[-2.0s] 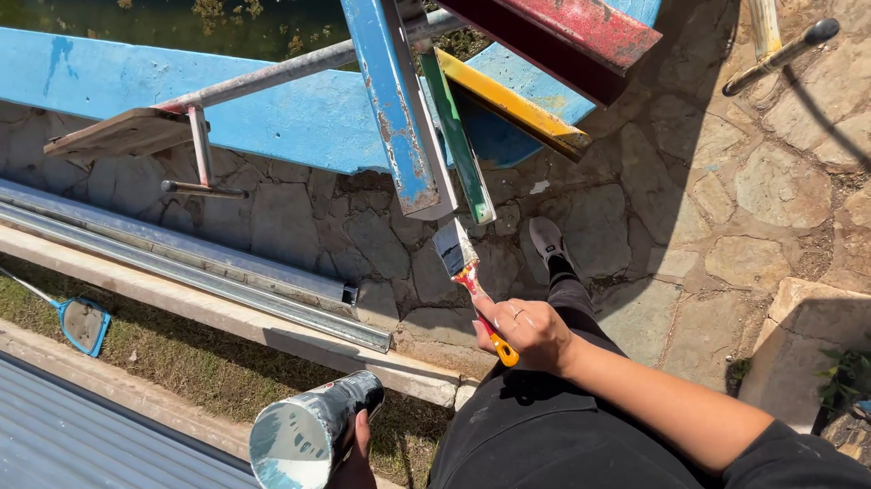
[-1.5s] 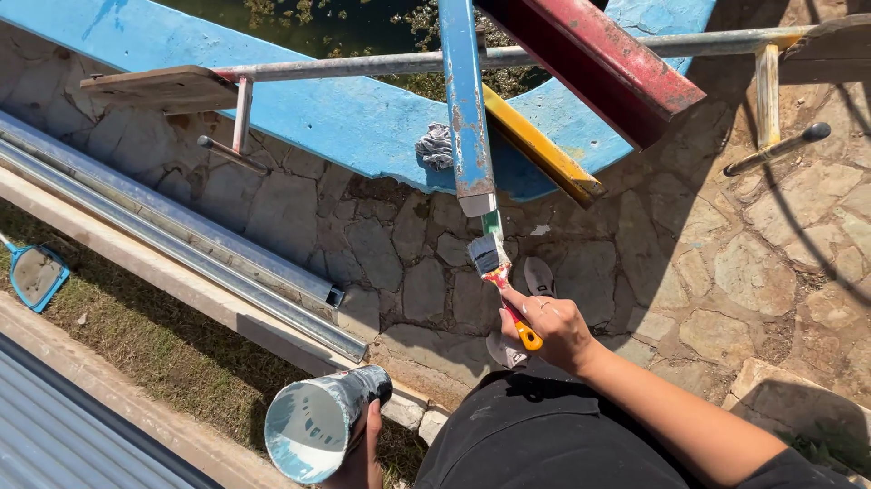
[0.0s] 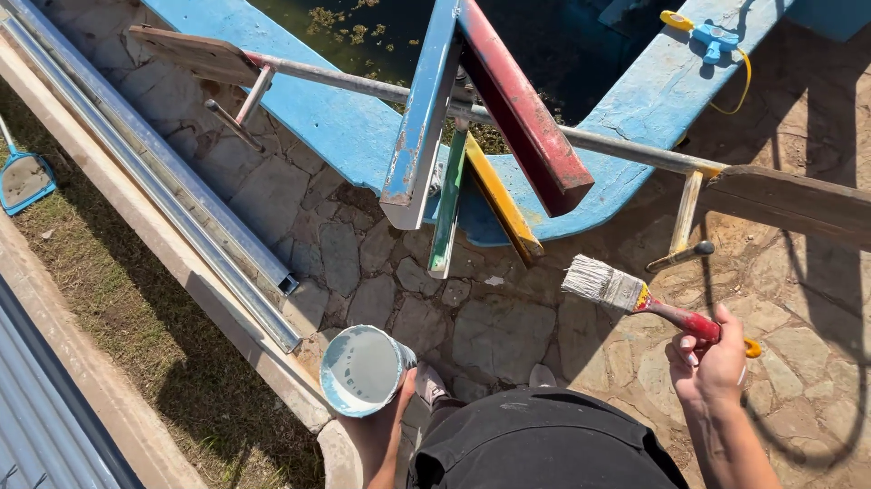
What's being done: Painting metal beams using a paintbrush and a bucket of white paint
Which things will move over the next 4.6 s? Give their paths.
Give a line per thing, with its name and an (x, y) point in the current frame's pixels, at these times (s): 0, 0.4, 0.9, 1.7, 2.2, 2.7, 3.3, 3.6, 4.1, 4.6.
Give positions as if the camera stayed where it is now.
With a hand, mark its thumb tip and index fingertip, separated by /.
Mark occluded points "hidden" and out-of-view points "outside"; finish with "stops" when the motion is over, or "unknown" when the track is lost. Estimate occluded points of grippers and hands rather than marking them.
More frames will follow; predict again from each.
paintbrush with red and yellow handle: (656, 306) (729, 308) (730, 287) (610, 322) (619, 371) (601, 337) (672, 289) (609, 316) (517, 327) (456, 323)
small bucket of white paint: (365, 369) (448, 421) (466, 424) (404, 401) (398, 379) (423, 362) (464, 322) (474, 320) (459, 308) (430, 311)
left hand: (414, 373)/(357, 364) (500, 417)/(445, 405) (515, 421)/(448, 414) (425, 425)/(373, 376) (407, 397)/(369, 344) (438, 387)/(394, 328) (467, 330)/(428, 288) (474, 330)/(439, 290) (443, 300)/(426, 269) (414, 302)/(401, 267)
right hand: (717, 305)/(699, 327) (795, 305)/(783, 328) (791, 281)/(782, 310) (690, 333)/(641, 343) (714, 403)/(651, 387) (707, 370)/(653, 347) (746, 328)/(729, 301) (684, 328)/(670, 310) (536, 325)/(539, 321) (456, 322)/(462, 315)

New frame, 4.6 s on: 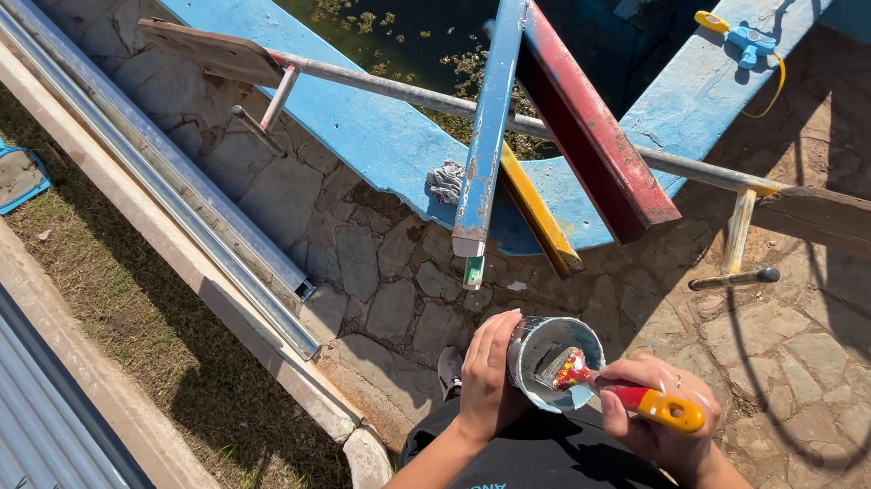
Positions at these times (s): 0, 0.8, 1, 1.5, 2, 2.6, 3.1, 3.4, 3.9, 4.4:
paintbrush with red and yellow handle: (602, 384) (586, 392) (572, 395) (562, 401) (576, 399) (636, 374) (633, 372) (618, 373) (615, 381) (683, 333)
small bucket of white paint: (554, 363) (531, 367) (531, 370) (530, 374) (530, 375) (527, 368) (539, 369) (538, 367) (512, 330) (568, 332)
left hand: (532, 351)/(517, 313) (511, 359)/(495, 322) (513, 364)/(496, 324) (511, 366)/(494, 327) (515, 370)/(495, 328) (516, 370)/(491, 324) (524, 364)/(500, 323) (524, 362)/(502, 323) (530, 358)/(477, 306) (587, 357)/(532, 301)
right hand: (603, 385)/(605, 375) (592, 397)/(598, 378) (570, 401)/(579, 385) (561, 407)/(570, 390) (578, 409)/(587, 388) (697, 355)/(660, 379) (683, 350)/(656, 363) (664, 343)/(635, 364) (649, 416)/(632, 393) (744, 335)/(712, 335)

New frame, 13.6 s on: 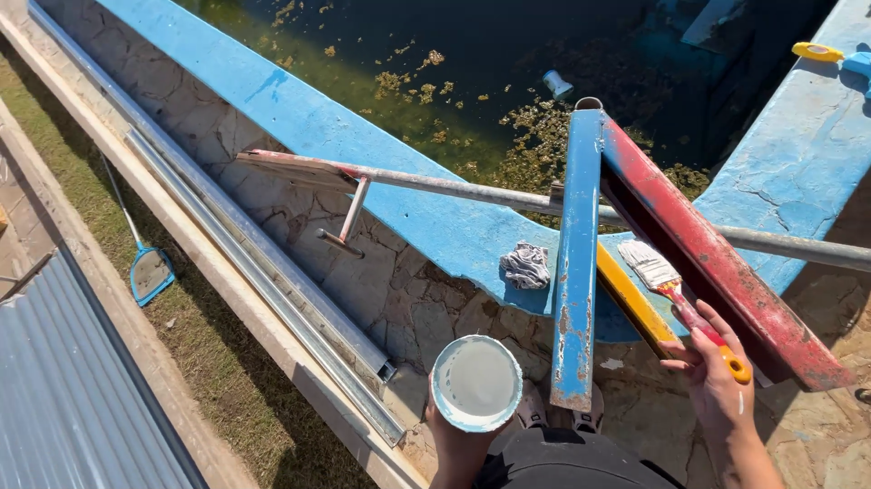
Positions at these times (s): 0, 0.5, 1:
small bucket of white paint: (475, 386) (463, 401) (465, 399)
left hand: (513, 463)/(453, 405) (497, 414)/(432, 375) (501, 417)/(428, 378)

